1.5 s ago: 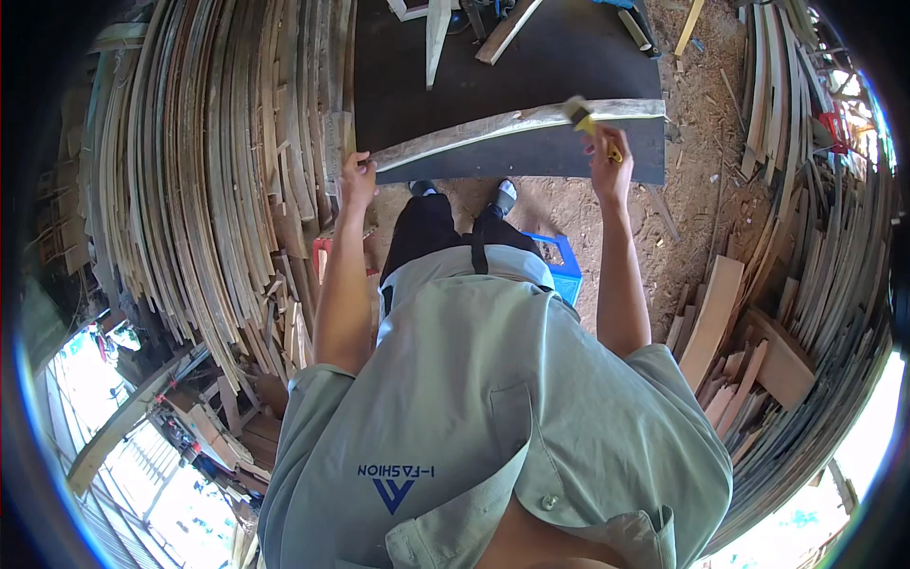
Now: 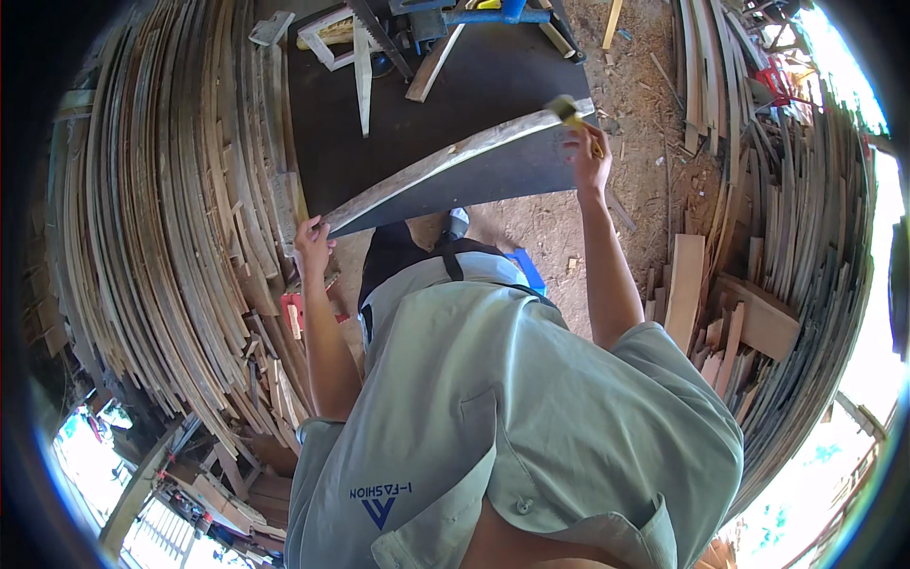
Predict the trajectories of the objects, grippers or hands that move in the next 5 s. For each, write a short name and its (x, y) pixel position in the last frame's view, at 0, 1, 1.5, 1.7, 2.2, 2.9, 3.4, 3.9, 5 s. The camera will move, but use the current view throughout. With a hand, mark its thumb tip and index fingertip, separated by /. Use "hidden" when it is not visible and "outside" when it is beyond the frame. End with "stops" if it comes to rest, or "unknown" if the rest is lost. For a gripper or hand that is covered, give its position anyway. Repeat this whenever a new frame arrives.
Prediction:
long curved wooden plank: (458, 152) (463, 146) (473, 163) (464, 170) stops
yellow-handled paintbrush: (576, 121) (611, 107) (624, 150) (612, 149) (396, 193) (355, 200) (358, 187) (368, 182) (332, 252)
left hand: (328, 223)/(321, 214) (333, 165)/(322, 177) (346, 208)/(332, 201) (347, 220)/(332, 209) (353, 218)/(342, 212) (350, 227)/(333, 212) (349, 235)/(337, 220) (353, 226)/(342, 212) (323, 297)/(320, 293)
right hand: (575, 130)/(567, 130) (608, 97)/(609, 97) (617, 145)/(618, 141) (614, 150)/(613, 149) (407, 175)/(406, 187) (352, 188)/(358, 191) (353, 184)/(357, 188) (370, 185)/(376, 184) (334, 249)/(335, 244)

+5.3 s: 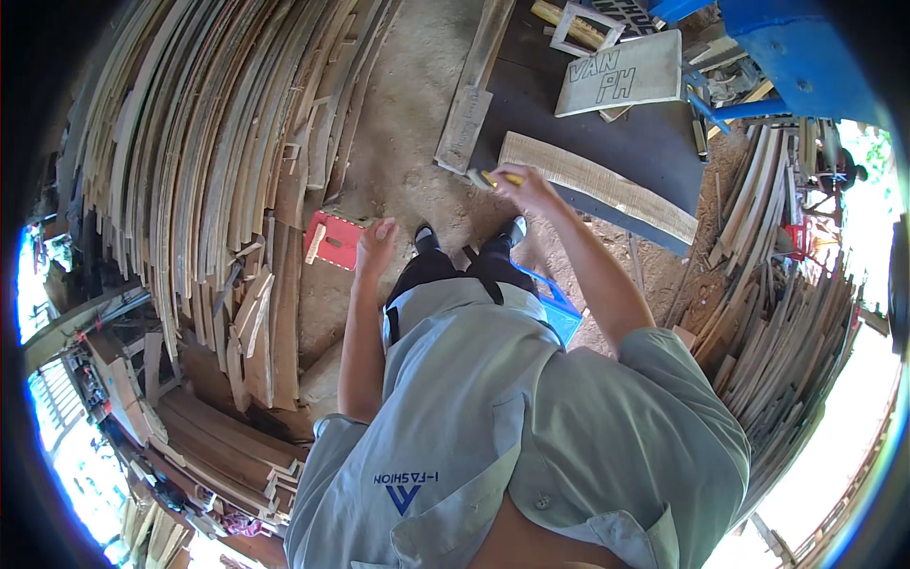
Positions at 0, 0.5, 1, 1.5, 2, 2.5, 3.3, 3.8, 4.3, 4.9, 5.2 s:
yellow-handled paintbrush: (491, 179) (504, 142) (500, 139) (562, 153) (561, 158) (531, 169) (688, 239) (543, 147) (703, 234) (586, 171) (707, 238)
left hand: (395, 227)/(391, 223) (372, 224)/(369, 214) (388, 214)/(386, 205) (495, 169)/(489, 160) (486, 160)/(478, 147) (482, 160)/(479, 145) (495, 162)/(495, 151) (500, 175)/(499, 152) (500, 173)/(491, 151) (503, 164)/(492, 156) (498, 154)/(484, 154)
right hand: (496, 177)/(493, 175) (500, 146)/(503, 143) (499, 142)/(499, 144) (560, 172)/(553, 167) (564, 176)/(559, 166) (540, 174)/(534, 165) (683, 242)/(682, 240) (551, 153)/(546, 148) (701, 231)/(699, 231) (595, 184)/(594, 176) (704, 235)/(703, 235)

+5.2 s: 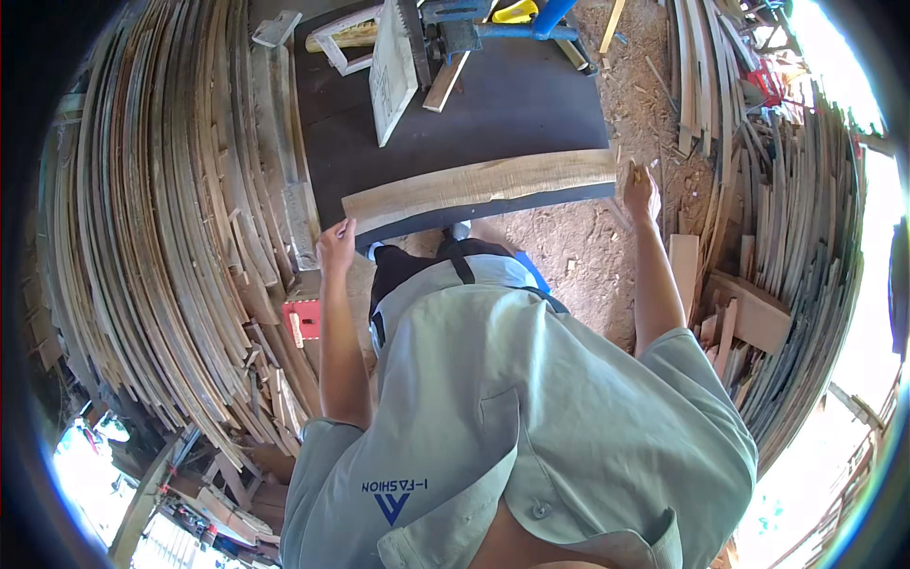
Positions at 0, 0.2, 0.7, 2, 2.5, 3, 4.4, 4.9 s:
yellow-handled paintbrush: (631, 168) (590, 159) (597, 167) (605, 166) (577, 191) (551, 177) (371, 198) (447, 180)
left hand: (353, 222)/(347, 223) (353, 221)/(348, 223) (351, 220)/(347, 220) (358, 226)/(342, 212) (357, 228)/(342, 212) (359, 227)/(343, 211) (370, 213)/(357, 203) (381, 216)/(358, 199)
right hand: (625, 167)/(625, 166) (587, 167)/(586, 164) (596, 181)/(592, 176) (599, 169)/(593, 168) (600, 181)/(594, 179) (568, 181)/(562, 183) (363, 197)/(369, 196) (447, 193)/(445, 189)

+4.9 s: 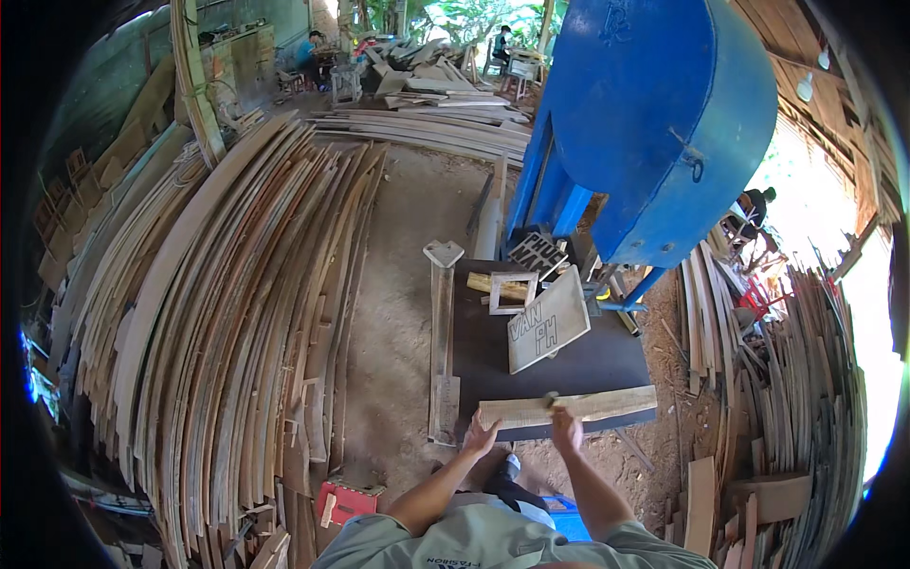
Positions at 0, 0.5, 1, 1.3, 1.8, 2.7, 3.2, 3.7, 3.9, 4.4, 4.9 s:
yellow-handled paintbrush: (553, 404) (506, 406) (515, 403) (519, 408) (514, 414) (518, 412) (515, 398) (523, 412) (523, 424) (526, 400) (523, 419)
left hand: (498, 423)/(474, 410) (495, 424)/(469, 416) (494, 429)/(468, 421) (495, 430)/(470, 421) (482, 428)/(459, 425) (474, 425)/(457, 426) (482, 426)/(460, 424) (482, 432)/(454, 420) (497, 430)/(459, 421) stops
right hand: (552, 413)/(549, 411) (513, 413)/(507, 412) (512, 412)/(508, 410) (525, 415)/(519, 413) (518, 412)/(511, 413) (527, 417)/(522, 415) (521, 407)/(518, 405) (530, 407)/(525, 408) (533, 417)/(528, 418) (536, 402)/(530, 401) (532, 415)/(528, 415)

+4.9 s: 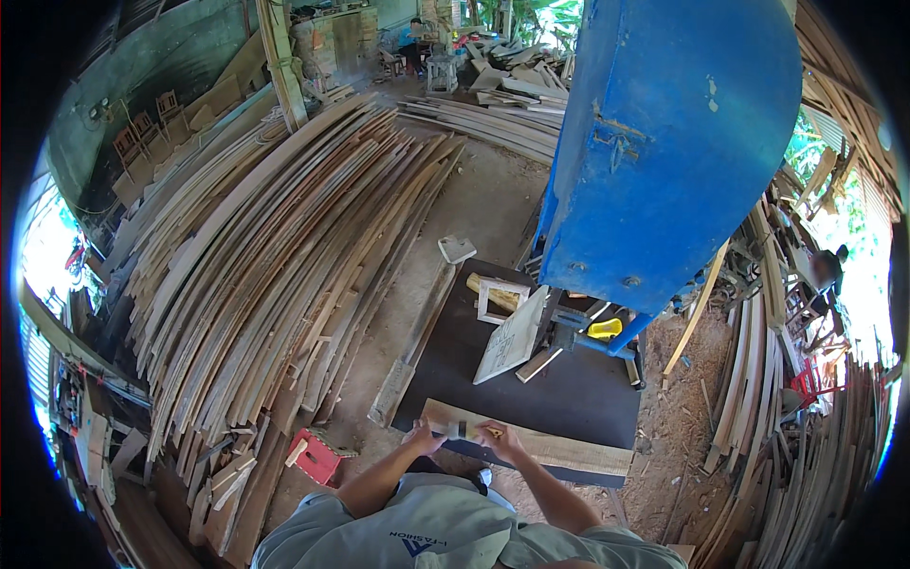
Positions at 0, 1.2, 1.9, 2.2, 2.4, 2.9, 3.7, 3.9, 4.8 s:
yellow-handled paintbrush: (471, 431) (455, 426) (567, 437) (436, 409) (489, 422) (544, 445) (529, 426) (453, 415) (459, 418)
left hand: (447, 439)/(422, 412) (445, 435)/(425, 410) (445, 439)/(430, 409) (450, 443)/(442, 421) (447, 441)/(439, 422) (452, 435)/(449, 425) (436, 439)/(426, 419) (448, 437)/(437, 418) (446, 437)/(427, 432)
right hand: (481, 431)/(479, 429) (460, 432)/(460, 426) (550, 437)/(557, 439) (453, 414)/(458, 412) (495, 415)/(498, 414) (535, 441)/(540, 435) (522, 430)/(524, 430) (466, 419)/(465, 419) (462, 431)/(461, 427)

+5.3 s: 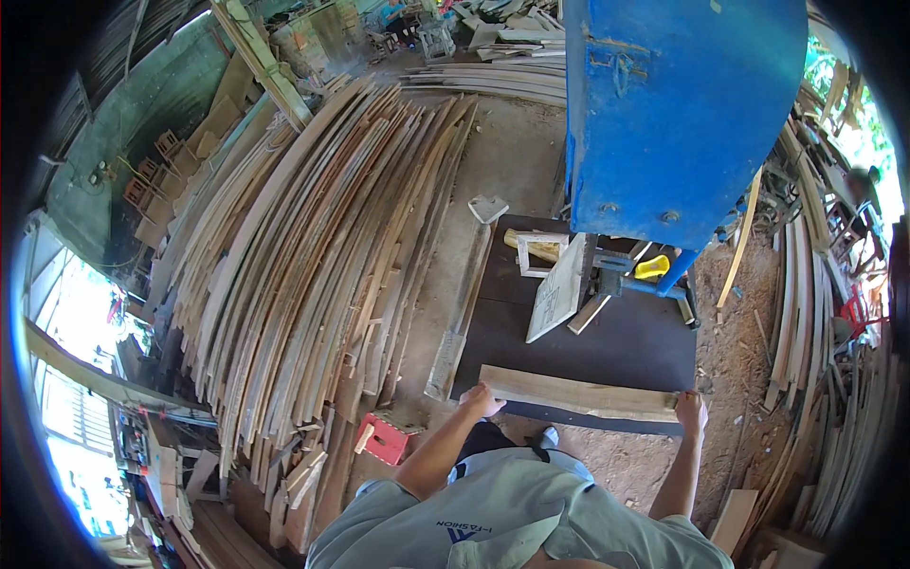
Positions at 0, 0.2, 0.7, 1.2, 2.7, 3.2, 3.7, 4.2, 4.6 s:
yellow-handled paintbrush: (692, 397) (651, 393) (529, 377) hidden (554, 385) (703, 421) (591, 414) (666, 418) (655, 413)
left hand: (505, 404)/(482, 386) (508, 404)/(483, 384) (505, 406)/(477, 381) (509, 407)/(481, 381) (501, 400)/(483, 377) (523, 407)/(509, 374) (518, 407)/(510, 374) stops
right hand: (681, 392)/(680, 395) (647, 393)/(647, 399) (537, 377)/(532, 378) (656, 391)/(657, 393) (559, 377)/(556, 381) (699, 417)/(700, 417) (593, 416)/(592, 413) (661, 419)/(659, 416) (653, 419)/(650, 413)

